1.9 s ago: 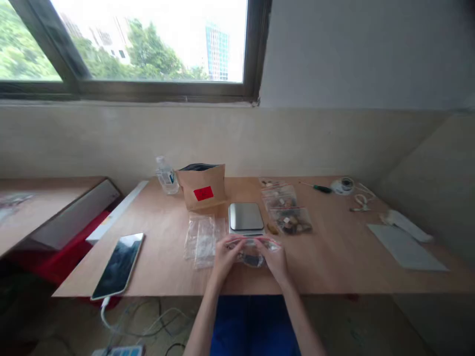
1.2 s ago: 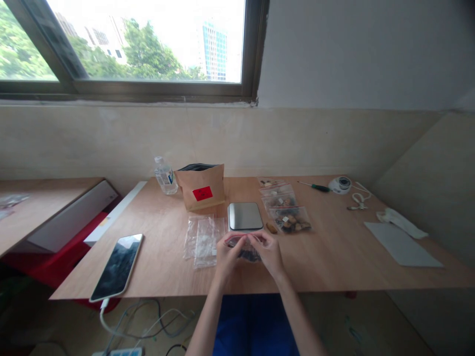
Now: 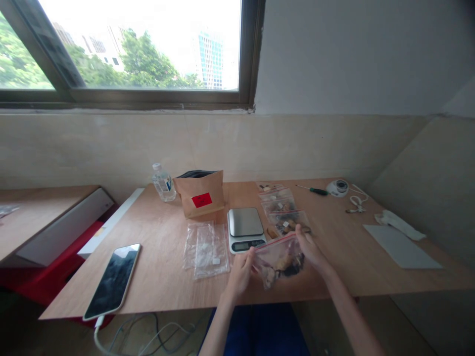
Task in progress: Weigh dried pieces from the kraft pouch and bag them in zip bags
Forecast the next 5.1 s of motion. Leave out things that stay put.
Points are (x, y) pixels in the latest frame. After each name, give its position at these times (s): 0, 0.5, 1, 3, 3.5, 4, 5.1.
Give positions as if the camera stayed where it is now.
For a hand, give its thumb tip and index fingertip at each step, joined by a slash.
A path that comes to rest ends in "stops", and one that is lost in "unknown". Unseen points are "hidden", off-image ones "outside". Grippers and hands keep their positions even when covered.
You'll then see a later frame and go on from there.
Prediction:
clear zip bag of dried pieces: (278, 260) (299, 232) stops
kraft pouch with red label: (200, 194) (200, 194) (200, 194) (214, 216) (213, 217) (214, 214) (214, 211)
brown dried slice: (272, 233) (272, 233) (270, 233) (248, 222) (248, 222) (248, 222) hidden
left hand: (251, 247)/(264, 258) (234, 251)/(247, 265) (227, 243)/(239, 250) (212, 223)/(209, 229) (213, 225)/(211, 229) (212, 215)/(209, 217) (206, 209)/(203, 210)
right hand: (300, 226)/(289, 235) (308, 220)/(323, 214) (276, 231)/(271, 226) unknown

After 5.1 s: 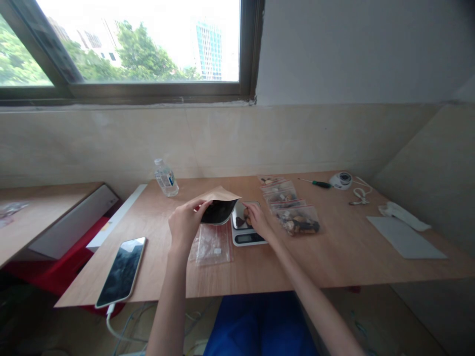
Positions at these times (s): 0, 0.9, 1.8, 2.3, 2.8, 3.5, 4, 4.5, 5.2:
left hand: (208, 201)/(206, 204) (209, 202)/(208, 205) (212, 208)/(210, 209) (212, 218)/(212, 216) (212, 217)/(212, 216) (213, 215)/(211, 214) (208, 212)/(207, 211) (200, 212)/(200, 211) (203, 212)/(202, 210)
right hand: (250, 209)/(242, 203) (257, 210)/(255, 209) (218, 222)/(212, 215) unknown

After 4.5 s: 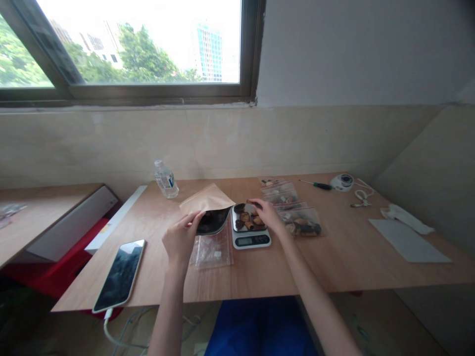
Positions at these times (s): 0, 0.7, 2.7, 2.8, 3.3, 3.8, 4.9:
kraft pouch with red label: (209, 205) (210, 204) (214, 209) (214, 209) (214, 208) (204, 196) (203, 191)
left hand: (201, 214)/(200, 213) (203, 214)/(202, 213) (212, 218)/(212, 218) (212, 218)/(212, 218) (207, 212)/(207, 211) (187, 182)/(179, 175) (227, 247)/(225, 243)
right hand: (254, 205)/(248, 200) (254, 207)/(256, 205) (208, 221)/(198, 222) (210, 223)/(200, 222) (239, 227)/(235, 218) (264, 208)/(259, 205) (286, 252)/(280, 254)

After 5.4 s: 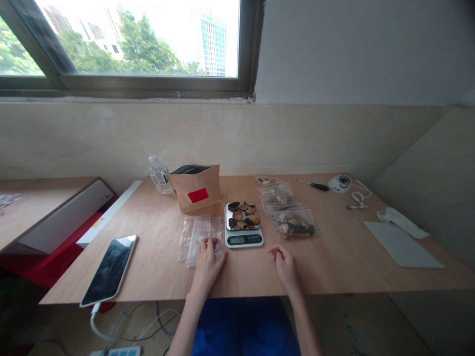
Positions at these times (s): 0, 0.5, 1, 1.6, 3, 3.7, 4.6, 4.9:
clear zip bag with red seal: (207, 238) (207, 238) (207, 238) (207, 238) (205, 209) (213, 216) (215, 224) (210, 221)
left hand: (222, 251)/(219, 243) (220, 250)/(220, 247) (219, 250)/(221, 249) (220, 249)/(221, 250) (205, 222)/(204, 214) (214, 217)/(217, 215) (211, 219)/(213, 212) (205, 221)/(207, 216)
right hand: (275, 251)/(269, 254) (250, 204)/(246, 205) (274, 210)/(266, 207) (271, 223)/(265, 222) (252, 222)/(251, 214) (256, 220)/(253, 217) (230, 221)/(223, 212) (235, 216)/(238, 210)

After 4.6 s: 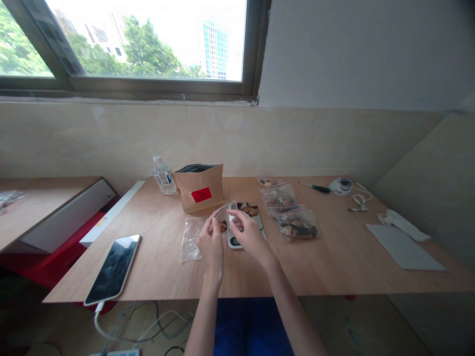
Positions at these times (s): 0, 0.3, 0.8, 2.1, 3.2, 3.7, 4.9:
bunch of brown dried pieces: (246, 211) (246, 211) (242, 215) (235, 216) (220, 227) stops
right hand: (234, 221)/(227, 212) (238, 216)/(241, 211) (237, 221)/(240, 214) (233, 209)/(233, 204) (251, 219)/(252, 213) (254, 217)/(253, 215) (250, 207)/(249, 203)

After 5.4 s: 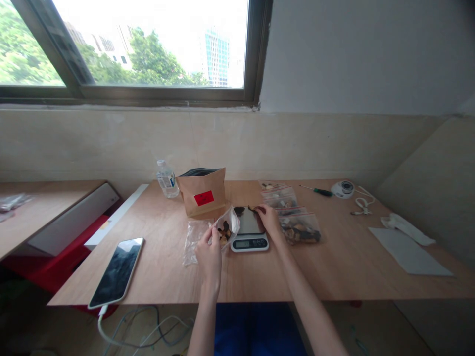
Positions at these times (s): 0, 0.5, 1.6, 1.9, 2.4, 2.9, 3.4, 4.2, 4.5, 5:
clear zip bag with red seal: (226, 227) (225, 228) (225, 228) (224, 227) (232, 232) (241, 247) (248, 244) (250, 251) stops
bunch of brown dried pieces: (224, 232) (224, 233) (224, 232) (224, 231) (234, 234) (247, 255) (249, 251) (250, 258) stops
left hand: (215, 230)/(217, 223) (215, 229)/(218, 224) (214, 229)/(216, 225) (214, 229)/(216, 224) (218, 225)/(221, 222) (223, 226)/(234, 226) (238, 229)/(239, 226) (231, 236)/(231, 236) (230, 238)/(230, 237) (228, 240)/(228, 241)
right hand: (258, 208)/(255, 208) (238, 213)/(234, 211) (248, 205)/(246, 205) (239, 208)/(235, 209) (249, 213)/(244, 207) (258, 220)/(255, 225) (260, 225)/(258, 228) (270, 235)/(269, 236) (272, 236)/(271, 237) (276, 240)/(274, 238)

